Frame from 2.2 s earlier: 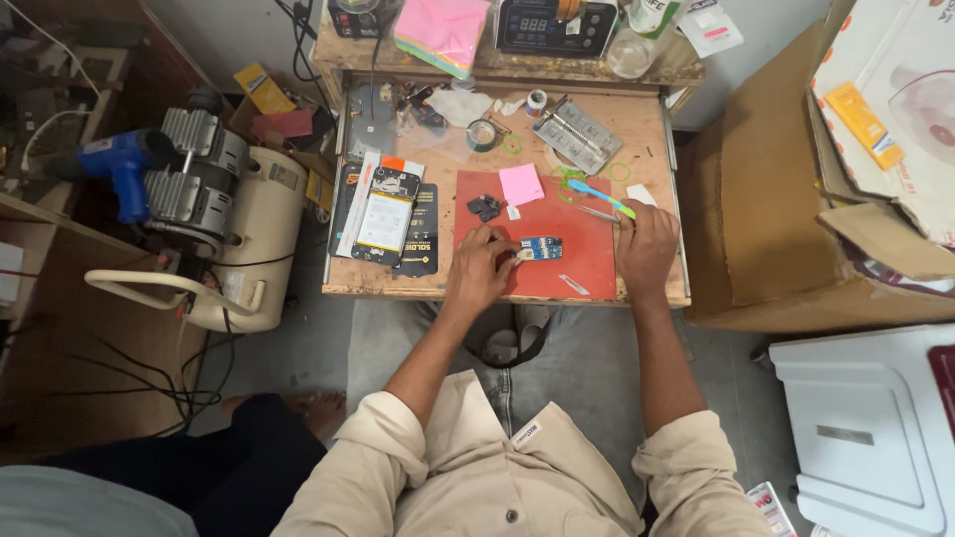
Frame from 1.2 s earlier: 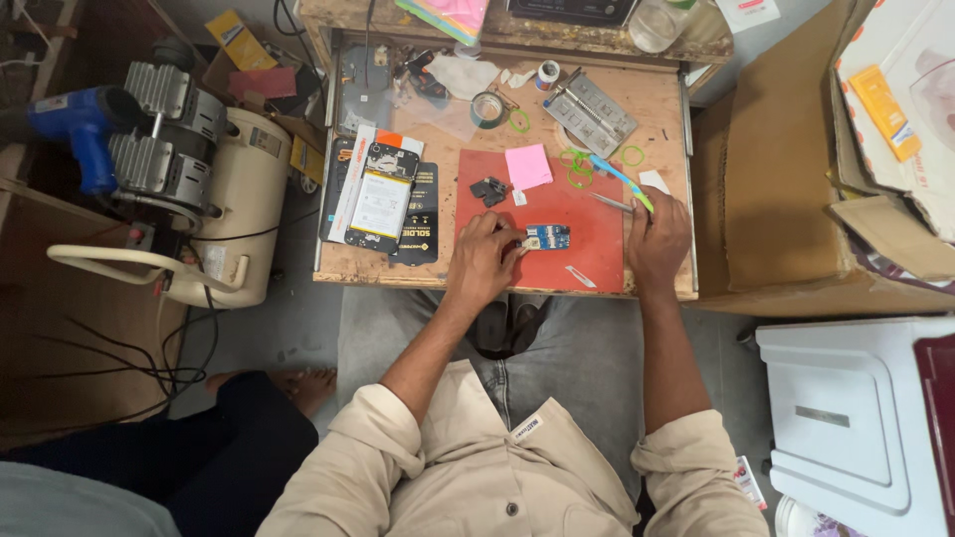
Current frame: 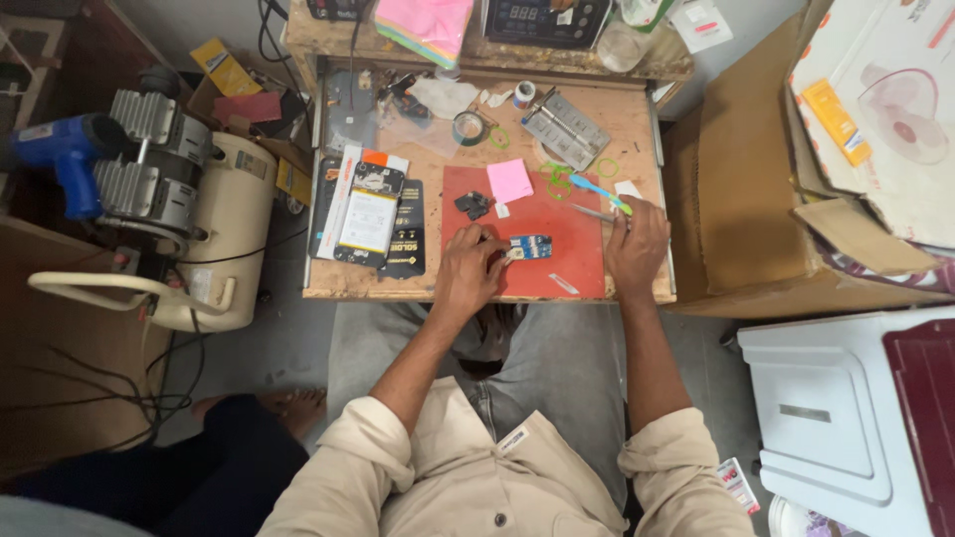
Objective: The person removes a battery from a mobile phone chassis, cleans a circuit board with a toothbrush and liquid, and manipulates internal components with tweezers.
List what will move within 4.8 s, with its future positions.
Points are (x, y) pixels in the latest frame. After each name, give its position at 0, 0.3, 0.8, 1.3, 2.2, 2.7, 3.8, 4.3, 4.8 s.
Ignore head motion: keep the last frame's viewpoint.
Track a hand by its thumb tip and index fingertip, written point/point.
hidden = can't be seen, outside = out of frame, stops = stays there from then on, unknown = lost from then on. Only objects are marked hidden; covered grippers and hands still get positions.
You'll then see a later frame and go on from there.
blue and green toothbrush: (615, 201) (607, 216) (575, 267) (552, 286) (540, 295) (543, 293) (569, 282) (576, 268) (588, 261)
right hand: (617, 212)/(621, 198) (606, 220)/(600, 203) (569, 267)/(571, 244) (543, 290)/(546, 273) (532, 304)/(534, 283) (538, 296)/(543, 275) (561, 290)/(552, 272) (571, 274)/(555, 258) (582, 267)/(566, 250)

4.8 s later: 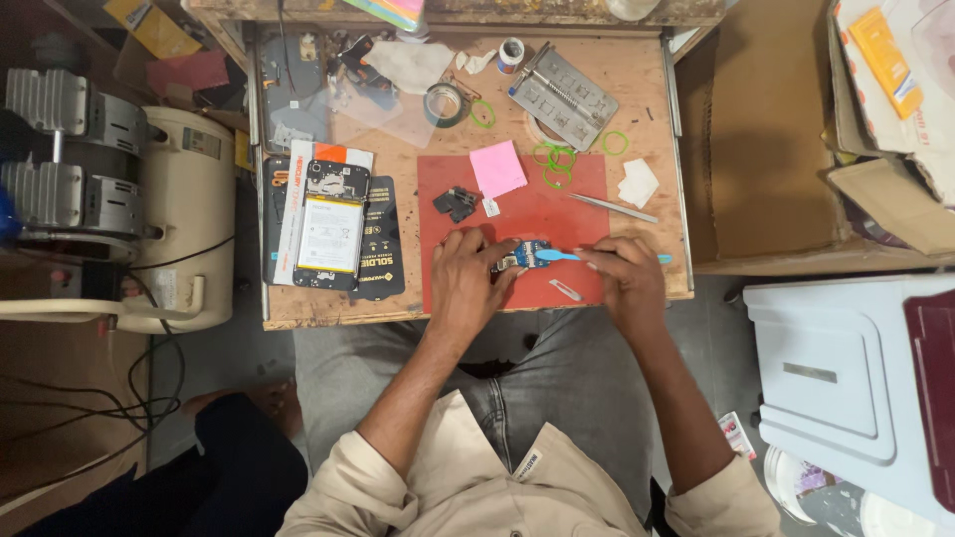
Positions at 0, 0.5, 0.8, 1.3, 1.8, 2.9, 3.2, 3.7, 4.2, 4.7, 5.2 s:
blue and green toothbrush: (603, 258) (595, 257) (578, 260) (580, 261) (598, 265) (600, 269) (598, 268) (599, 269) (598, 273) (597, 271) (585, 272)
left hand: (521, 272)/(517, 240) (522, 274)/(509, 239) (519, 271)/(501, 255) (517, 270)/(503, 254) (515, 270)/(506, 256) (528, 267)/(517, 255) (528, 266)/(522, 261) (516, 260)/(510, 257) (530, 301)/(530, 288) (519, 269)/(522, 259) (521, 271)/(520, 242)
right hand: (595, 263)/(577, 247) (593, 262)/(569, 244) (577, 269)/(553, 251) (580, 268)/(555, 251) (602, 269)/(579, 248) (592, 269)/(576, 251) (593, 269)/(575, 250) (594, 270)/(576, 251) (591, 273)/(574, 254) (593, 269)/(576, 252) (585, 277)/(567, 255)

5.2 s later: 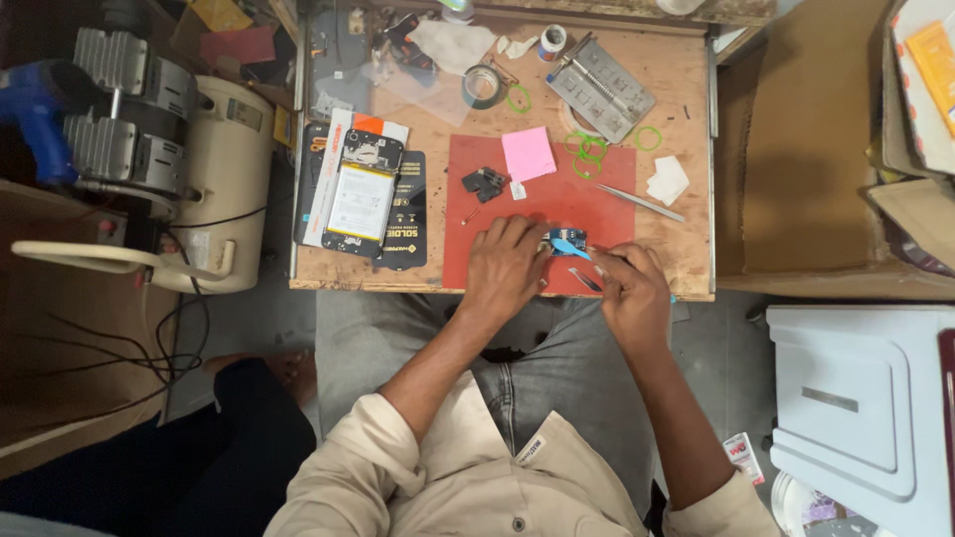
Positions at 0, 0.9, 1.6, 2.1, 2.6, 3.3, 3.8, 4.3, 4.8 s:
blue and green toothbrush: (609, 267) (634, 254) (628, 259) (624, 266) (625, 267) (624, 268) (621, 270) (596, 264) (604, 240)
left hand: (543, 261)/(546, 232) (541, 256)/(536, 226) (534, 260)/(547, 246) (545, 261)/(547, 249) (545, 259)/(548, 250) (534, 248)/(536, 243) (550, 310)/(549, 298) (541, 271)/(544, 231) (542, 264)/(539, 229)
right hand: (608, 272)/(591, 248) (622, 254)/(607, 240) (621, 265)/(611, 252) (619, 272)/(604, 253) (614, 271)/(601, 252) (612, 273)/(600, 255) (611, 271)/(598, 255) (584, 272)/(574, 252) (581, 259)/(570, 239)

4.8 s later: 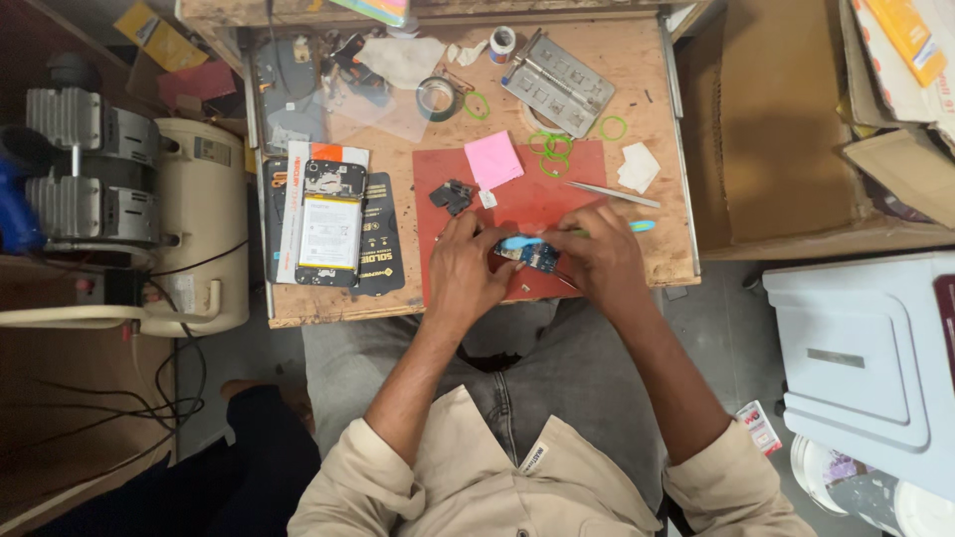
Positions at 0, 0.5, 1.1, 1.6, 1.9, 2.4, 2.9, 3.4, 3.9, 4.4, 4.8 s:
blue and green toothbrush: (577, 234) (583, 227) (573, 252) (591, 250) (577, 254) (579, 262) (582, 252) (570, 256) (590, 256) (609, 242) (627, 238)
small blue circuit board: (530, 252) (539, 252) (535, 250) (528, 240) (528, 239) (529, 243) (529, 242) (527, 240) (550, 229) stops
right hand: (558, 256)/(543, 238) (564, 240)/(546, 231) (567, 251)/(542, 235) (578, 246)/(563, 226) (559, 255)/(543, 242) (549, 258)/(543, 249) (561, 261)/(548, 252) (546, 255)/(537, 248) (567, 257)/(559, 243) (590, 246)/(584, 236) (605, 239)/(599, 228)

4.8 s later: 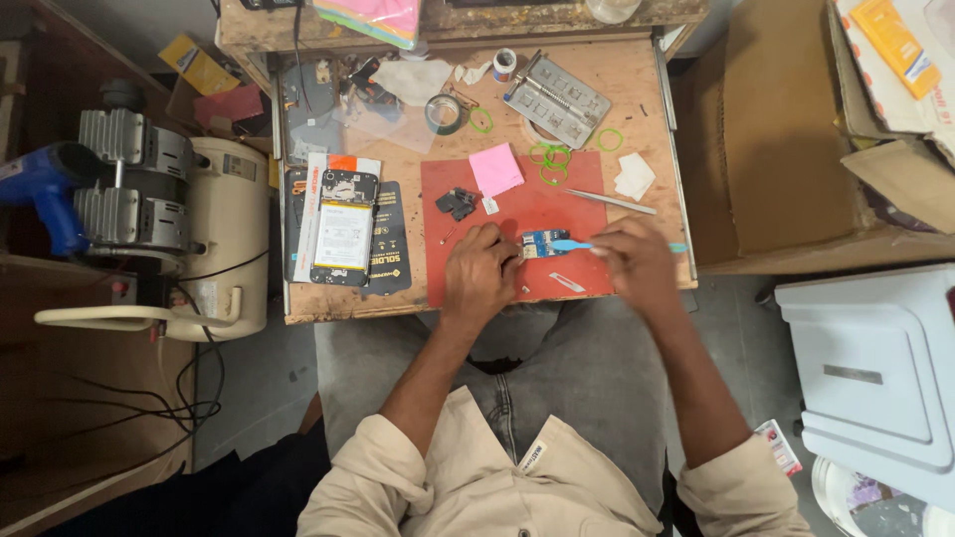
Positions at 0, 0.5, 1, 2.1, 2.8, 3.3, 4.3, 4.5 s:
blue and green toothbrush: (619, 246) (616, 255) (591, 248) (588, 242) (590, 338) (607, 245) (623, 236) (622, 235)
right hand: (598, 248)/(592, 237) (595, 253)/(590, 243) (573, 246)/(567, 237) (572, 243)/(565, 238) (574, 353)/(564, 350) (589, 244)/(585, 235) (608, 234)/(600, 227) (604, 239)/(599, 232)

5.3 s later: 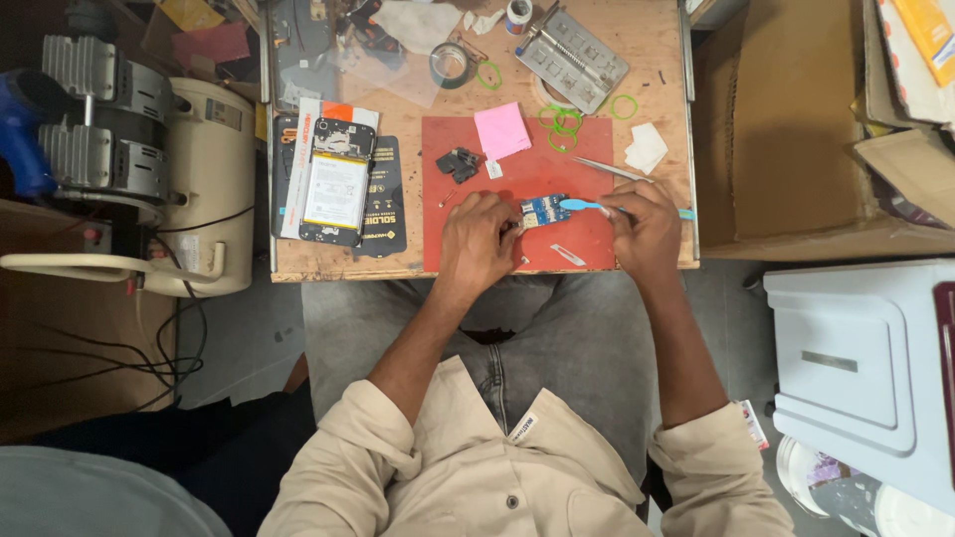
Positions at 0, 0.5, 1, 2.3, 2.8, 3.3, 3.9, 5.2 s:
blue and green toothbrush: (627, 209) (594, 216) (589, 221) (624, 220) (620, 219) (611, 220) (597, 220) (625, 216)
right hand: (603, 208)/(597, 198) (572, 216)/(571, 206) (566, 223)/(565, 213) (604, 222)/(598, 214) (603, 222)/(594, 214) (595, 227)/(587, 219) (581, 224)/(578, 216) (604, 219)/(596, 211)

